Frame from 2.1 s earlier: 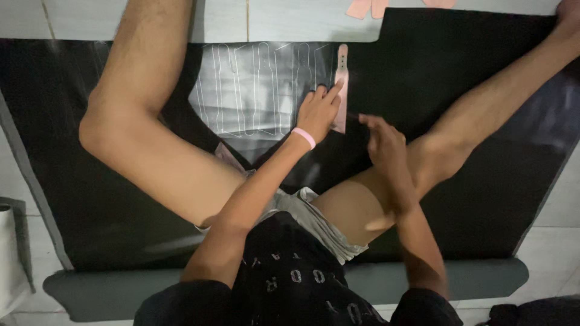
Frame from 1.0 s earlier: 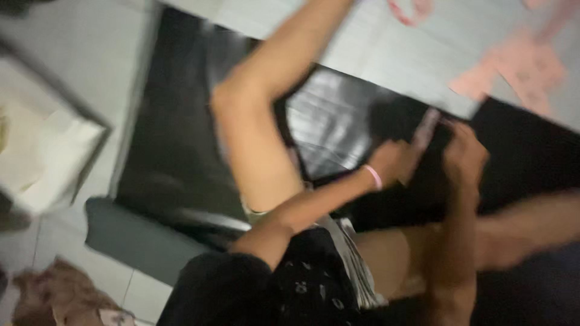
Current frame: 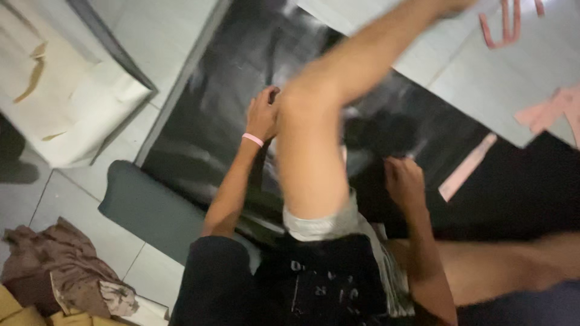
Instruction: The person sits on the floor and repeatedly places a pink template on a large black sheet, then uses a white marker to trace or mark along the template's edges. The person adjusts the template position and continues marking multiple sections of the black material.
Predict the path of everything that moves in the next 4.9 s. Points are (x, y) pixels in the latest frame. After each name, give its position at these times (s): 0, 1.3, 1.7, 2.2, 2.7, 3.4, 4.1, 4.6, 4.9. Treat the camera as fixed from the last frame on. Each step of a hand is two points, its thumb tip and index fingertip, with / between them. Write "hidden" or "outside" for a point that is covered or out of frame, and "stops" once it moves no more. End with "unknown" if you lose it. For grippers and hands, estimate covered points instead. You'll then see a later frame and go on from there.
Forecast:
pink strap template: (468, 168) (468, 168) (473, 165) (466, 166) (467, 158) (482, 191) (476, 179) (473, 175) (472, 175)
left hand: (281, 106)/(282, 95) (273, 115)/(273, 110) (263, 92)/(262, 87) (461, 169)/(471, 156) (447, 162)/(450, 147) (442, 179)/(449, 168) (453, 202)/(480, 168) (452, 202)/(477, 175) (452, 203)/(474, 176)
right hand: (387, 163)/(387, 160) (391, 181)/(400, 161) (451, 183)/(460, 177) (458, 181)/(482, 171) (448, 175)/(478, 169) (491, 206)/(508, 200) (449, 211)/(481, 189) (445, 210)/(473, 188) (444, 210)/(474, 188)

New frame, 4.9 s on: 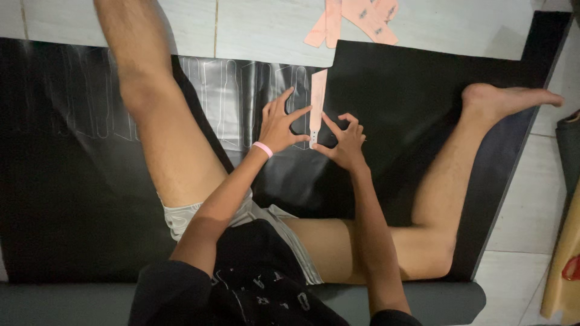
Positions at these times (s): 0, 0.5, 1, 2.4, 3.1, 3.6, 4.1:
white marker pen: hidden hidden hidden (320, 100) (335, 71) (318, 153) (324, 143)
left hand: (309, 143)/(310, 110) (310, 146)/(310, 111) (310, 147)/(310, 110) (312, 137)/(325, 119) (316, 123)/(320, 113) (307, 143)/(314, 114) (308, 144)/(317, 111)
right hand: (312, 151)/(323, 118) (313, 150)/(324, 118) (312, 150)/(323, 118) (319, 116)/(323, 104) (346, 72)/(340, 71) (328, 161)/(319, 155) (334, 150)/(328, 145)

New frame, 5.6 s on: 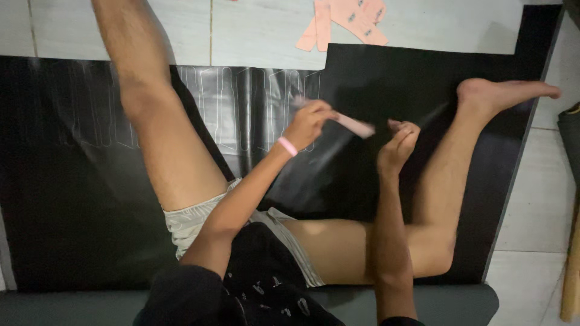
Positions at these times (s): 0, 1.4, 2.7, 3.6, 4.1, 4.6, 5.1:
pink strap template: (337, 117) (327, 112) stops
white marker pen: (395, 125) hidden (328, 136) (338, 75) (339, 110) (333, 150) (340, 95)
left hand: (326, 120)/(334, 116) (321, 146)/(322, 112) (329, 144)/(330, 130) (330, 123)/(329, 116) (319, 140)/(324, 114) stops
right hand: (409, 125)/(399, 123) (326, 147)/(336, 119) (333, 148)/(329, 142) (344, 77)/(338, 76) (348, 119)/(338, 109) (344, 156)/(336, 150) (355, 87)/(346, 87)

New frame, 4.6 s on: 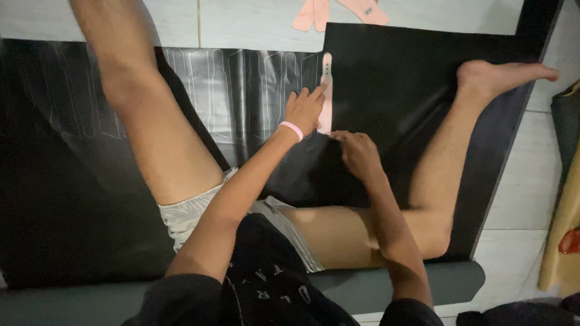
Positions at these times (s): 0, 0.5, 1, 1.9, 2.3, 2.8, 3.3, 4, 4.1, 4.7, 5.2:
pink strap template: (326, 93) (325, 93) (325, 94) (326, 93) (318, 92) (17, 24) (46, 159) stops
white marker pen: (332, 135) (339, 77) (335, 69) (336, 59) (344, 53) (382, 118) hidden hidden hidden hidden hidden
left hand: (315, 125)/(320, 100) (315, 126)/(319, 100) (315, 123)/(319, 99) (316, 120)/(334, 101) (315, 114)/(329, 94) (72, 42)/(56, 45) (66, 235)/(36, 221) (70, 230)/(37, 218) (66, 230)/(31, 218) (6, 251)/outside outside
right hand: (343, 141)/(335, 135) (356, 69)/(346, 69) (344, 62)/(341, 62) (346, 52)/(338, 53) (363, 54)/(354, 51) (401, 109)/(393, 106) unknown

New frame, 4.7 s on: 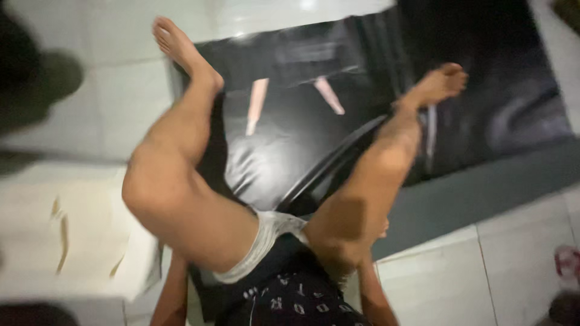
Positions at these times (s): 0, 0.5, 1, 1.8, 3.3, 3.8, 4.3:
pink strap template: (256, 105) (256, 105) (256, 105) (209, 141) (196, 139) stops
left hand: (199, 219)/(184, 208) (197, 222)/(187, 212) (182, 157)/(175, 148) (198, 149)/(189, 133) (211, 174)/(199, 132) stops
right hand: (366, 205)/(380, 196) (355, 201)/(369, 199) (368, 186)/(383, 187) (215, 160)/(222, 128) (203, 167)/(208, 134) stops

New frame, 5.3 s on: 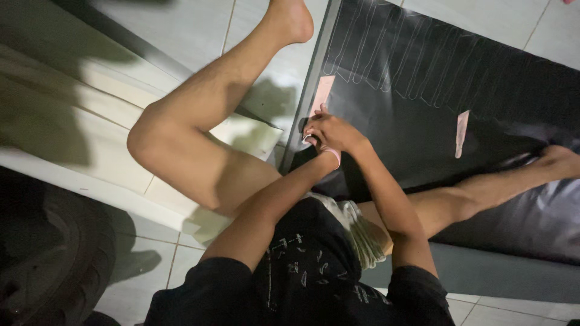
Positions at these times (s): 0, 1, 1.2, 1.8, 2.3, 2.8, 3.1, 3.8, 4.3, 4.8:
pink strap template: (318, 104) (316, 106) (315, 108) (313, 107) (312, 106) (311, 106) (312, 107) (310, 106) (336, 114) (326, 109)
white marker pen: (307, 137) (346, 76) (330, 97) (308, 146) (312, 135) (311, 132) (311, 128) (372, 122) hidden hidden
left hand: (318, 131)/(324, 102) (319, 114)/(324, 91) (302, 136)/(317, 99) (299, 137)/(312, 106) (299, 138)/(312, 105) (298, 137)/(313, 101) (300, 134)/(318, 98) (330, 89)/(325, 73) (326, 133)/(331, 112) (314, 132)/(322, 101)
right hand: (306, 133)/(304, 132) (353, 75)/(348, 72) (335, 108)/(331, 100) (315, 153)/(309, 147) (319, 140)/(315, 137) (320, 135)/(316, 132) (320, 130)/(316, 126) (388, 118)/(380, 120) (321, 138)/(349, 115) (313, 143)/(331, 109)

